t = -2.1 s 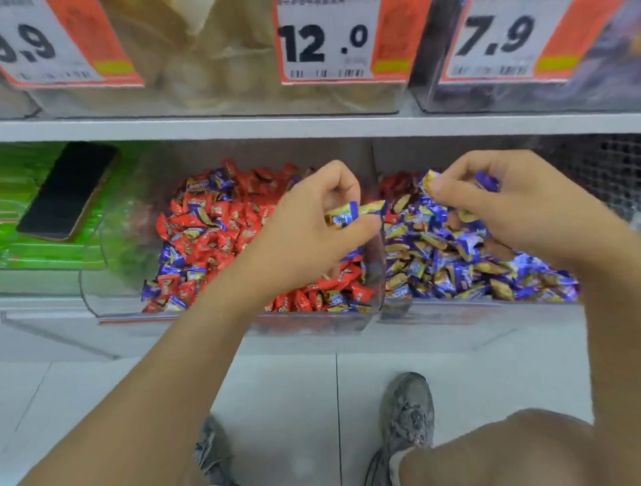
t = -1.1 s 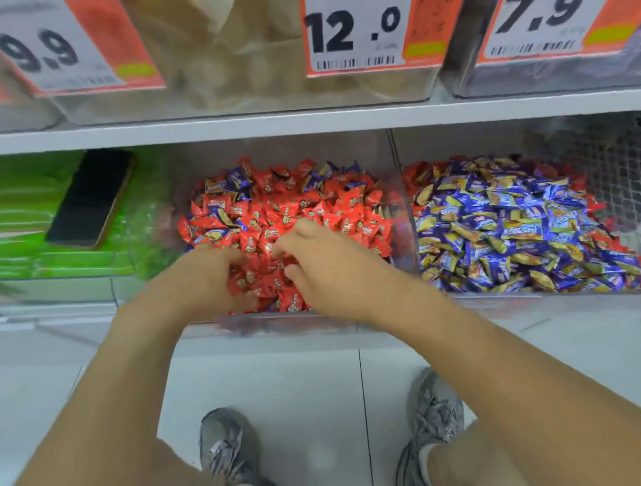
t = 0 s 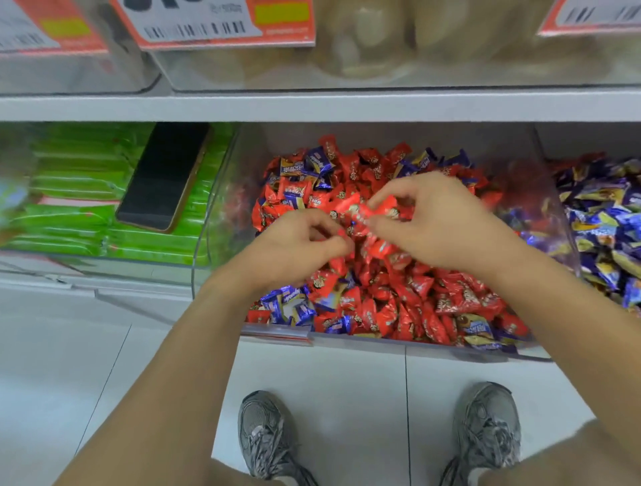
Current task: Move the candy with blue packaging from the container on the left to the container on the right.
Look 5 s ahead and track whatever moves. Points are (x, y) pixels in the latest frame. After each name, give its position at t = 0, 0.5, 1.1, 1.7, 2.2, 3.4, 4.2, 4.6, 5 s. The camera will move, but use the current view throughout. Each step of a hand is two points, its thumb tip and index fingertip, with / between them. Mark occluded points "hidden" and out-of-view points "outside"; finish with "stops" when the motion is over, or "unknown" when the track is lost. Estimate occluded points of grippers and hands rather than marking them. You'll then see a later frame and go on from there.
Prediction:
bunch of blue-wrapped candies: hidden hidden hidden hidden (307, 323) (345, 313) (199, 326) (252, 272) (286, 248)
bunch of blue-wrapped candies: hidden hidden hidden hidden hidden (405, 238) (314, 286) (336, 263) hidden
left hand: (353, 241)/(346, 239) (320, 252)/(327, 226) (302, 287)/(317, 266) (306, 298)/(304, 291) (305, 330)/(312, 298) (344, 313)/(363, 309) (221, 307)/(221, 330) (252, 282)/(266, 283) (276, 264)/(275, 268)
right hand: (363, 217)/(362, 213) (397, 207)/(383, 190) (326, 298)/(319, 278) (353, 307)/(325, 323) (329, 324)/(332, 312) (356, 241)/(396, 248) (309, 301)/(316, 270) (320, 273)/(313, 272) (308, 324)/(310, 284)

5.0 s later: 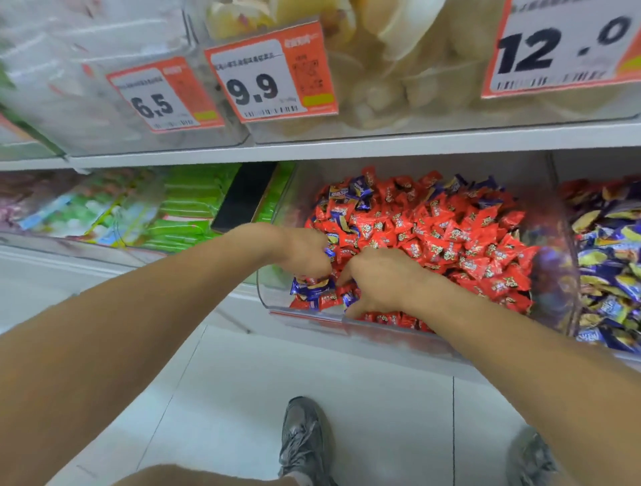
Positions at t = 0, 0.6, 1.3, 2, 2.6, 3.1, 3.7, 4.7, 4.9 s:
bunch of blue-wrapped candies: (327, 253) (326, 281) (310, 282) (345, 237) outside hidden hidden hidden hidden
bunch of blue-wrapped candies: hidden hidden hidden (380, 250) outside hidden hidden hidden hidden
bunch of blue-wrapped candies: hidden hidden hidden hidden hidden hidden (326, 299) (271, 263) (261, 265)
left hand: (317, 264)/(317, 267) (328, 293)/(324, 279) (297, 299)/(307, 276) (361, 233)/(350, 245) outside (442, 256)/(454, 247) (332, 308)/(342, 283) (291, 259)/(296, 246) (277, 258)/(285, 246)
right hand: (341, 316)/(346, 286) (374, 273)/(346, 265) (355, 290)/(357, 292) (367, 249)/(366, 222) outside outside (340, 306)/(331, 295) (332, 272)/(319, 238) (306, 286)/(305, 230)

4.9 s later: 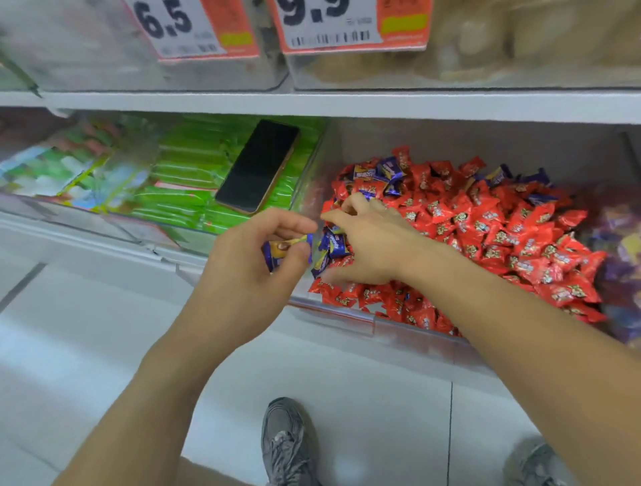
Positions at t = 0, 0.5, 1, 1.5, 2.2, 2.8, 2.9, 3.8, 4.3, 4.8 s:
bunch of blue-wrapped candies: (282, 250) (251, 257) (248, 251) (245, 255) (245, 259) (253, 255) (251, 254) (309, 263) (331, 266) (324, 274)
bunch of blue-wrapped candies: (330, 246) (328, 250) (332, 244) (327, 258) (330, 263) (341, 247) (341, 247) (489, 216) (506, 268) (502, 269)
left hand: (303, 242)/(314, 228) (263, 247)/(277, 235) (256, 238)/(270, 233) (257, 242)/(271, 237) (257, 248)/(269, 242) (259, 245)/(273, 239) (257, 245)/(272, 239) (338, 262)/(337, 247) (325, 297)/(335, 266) (322, 291)/(335, 270)
right hand: (323, 278)/(324, 213) (333, 259)/(331, 248) (334, 245)/(335, 238) (308, 293)/(332, 249) (317, 276)/(331, 261) (323, 238)/(325, 240) (322, 244)/(326, 241) (464, 219)/(486, 215) (470, 253)/(502, 257) (474, 262)/(482, 260)

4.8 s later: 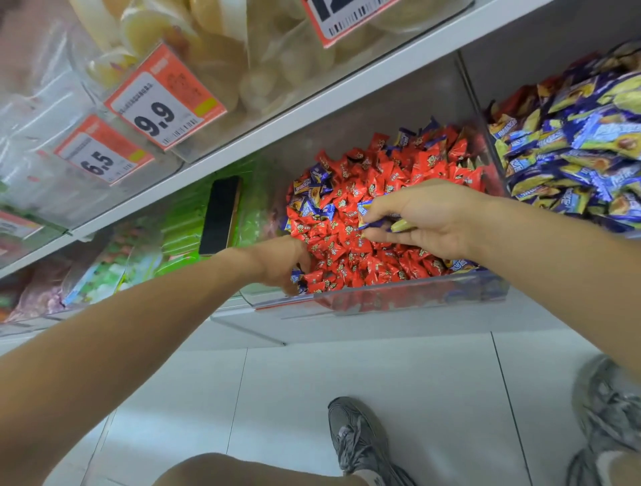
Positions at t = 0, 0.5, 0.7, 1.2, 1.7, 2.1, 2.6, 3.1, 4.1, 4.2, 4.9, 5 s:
bunch of blue-wrapped candies: (297, 276) (327, 218) (412, 169) hidden hidden hidden hidden hidden hidden hidden hidden hidden
bunch of blue-wrapped candies: (384, 219) (382, 189) (450, 125) hidden hidden hidden hidden hidden hidden hidden hidden hidden
bunch of blue-wrapped candies: hidden hidden hidden hidden hidden (277, 215) (277, 215) (296, 226) (277, 222) (282, 234) (274, 231) (270, 235)
bunch of blue-wrapped candies: hidden hidden hidden hidden hidden hidden (331, 214) (340, 186) (341, 194) (335, 189) (340, 205) (345, 208)
left hand: (298, 290)/(308, 269) (336, 231)/(324, 223) (414, 174)/(402, 170) outside (353, 245)/(322, 211) (321, 246)/(305, 226) (336, 253)/(299, 210) (326, 247)/(316, 204) (294, 206)/(304, 218) (305, 220)/(304, 227) (309, 223)/(300, 223) (300, 224)/(298, 219)
right hand: (362, 223)/(367, 219) (369, 207)/(377, 193) (430, 157)/(423, 128) outside (373, 218)/(358, 201) (316, 223)/(290, 176) (328, 228)/(328, 212) (337, 186)/(344, 176) (339, 198)/(328, 195) (341, 188)/(328, 185) (332, 227)/(331, 209) (337, 228)/(338, 210)

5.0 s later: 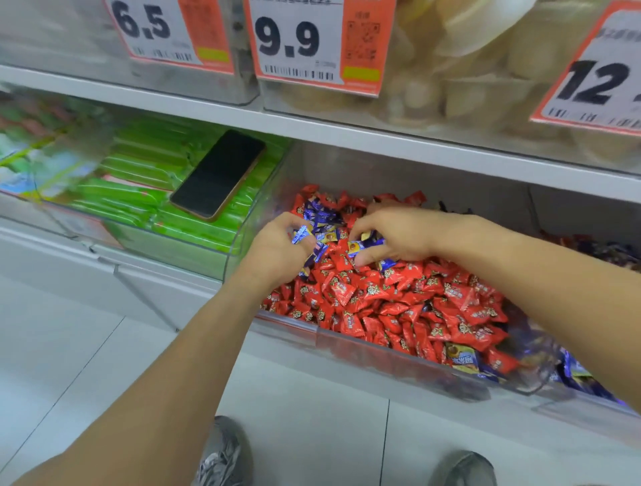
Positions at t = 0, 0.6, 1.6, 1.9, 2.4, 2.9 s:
bunch of blue-wrapped candies: (304, 240) (327, 228) (318, 239) (314, 243) (348, 248) (465, 256)
bunch of blue-wrapped candies: (367, 246) (401, 231) (351, 247) (362, 243) (396, 226) (537, 250)
left hand: (313, 235)/(310, 228) (313, 235)/(325, 228) (329, 248)/(326, 245) (338, 244)/(326, 250) (369, 223)/(367, 228) (460, 226)/(442, 234)
right hand: (353, 262)/(352, 241) (382, 247)/(381, 233) (334, 266)/(349, 240) (347, 259)/(357, 239) (379, 234)/(377, 230) (511, 245)/(517, 259)

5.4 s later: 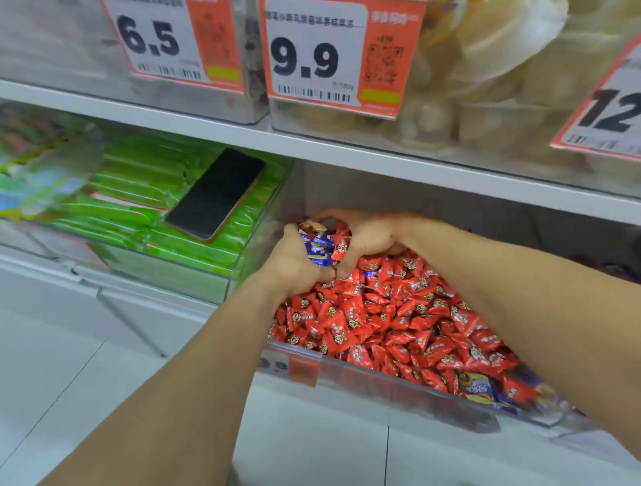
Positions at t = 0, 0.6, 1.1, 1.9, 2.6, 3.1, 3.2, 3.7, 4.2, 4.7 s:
handful of mixed blue and red candies: (324, 245) (430, 310) (434, 337) (434, 337) hidden hidden hidden hidden hidden hidden
bunch of blue-wrapped candies: hidden hidden (366, 292) (391, 306) (357, 298) (344, 293) (344, 290) (360, 273) (358, 289) (356, 331)
bunch of blue-wrapped candies: hidden hidden (449, 314) (489, 318) (487, 319) (451, 318) (455, 305) (409, 291) (473, 311) (433, 349)
left hand: (336, 276)/(311, 238) (413, 320)/(404, 274) (391, 303)/(386, 279) (408, 323)/(390, 317) (378, 311)/(360, 315) (372, 314)/(358, 312) (374, 312)/(359, 307) (394, 276)/(381, 279) (370, 290)/(382, 283) (381, 372)/(381, 335)
right hand: (334, 278)/(314, 234) (419, 344)/(411, 265) (457, 293)/(443, 295) (503, 307)/(463, 296) (486, 314)/(467, 337) (427, 291)/(458, 335) (414, 295)/(428, 326) (379, 299)/(381, 277) (432, 341)/(422, 314) (418, 350)/(424, 347)

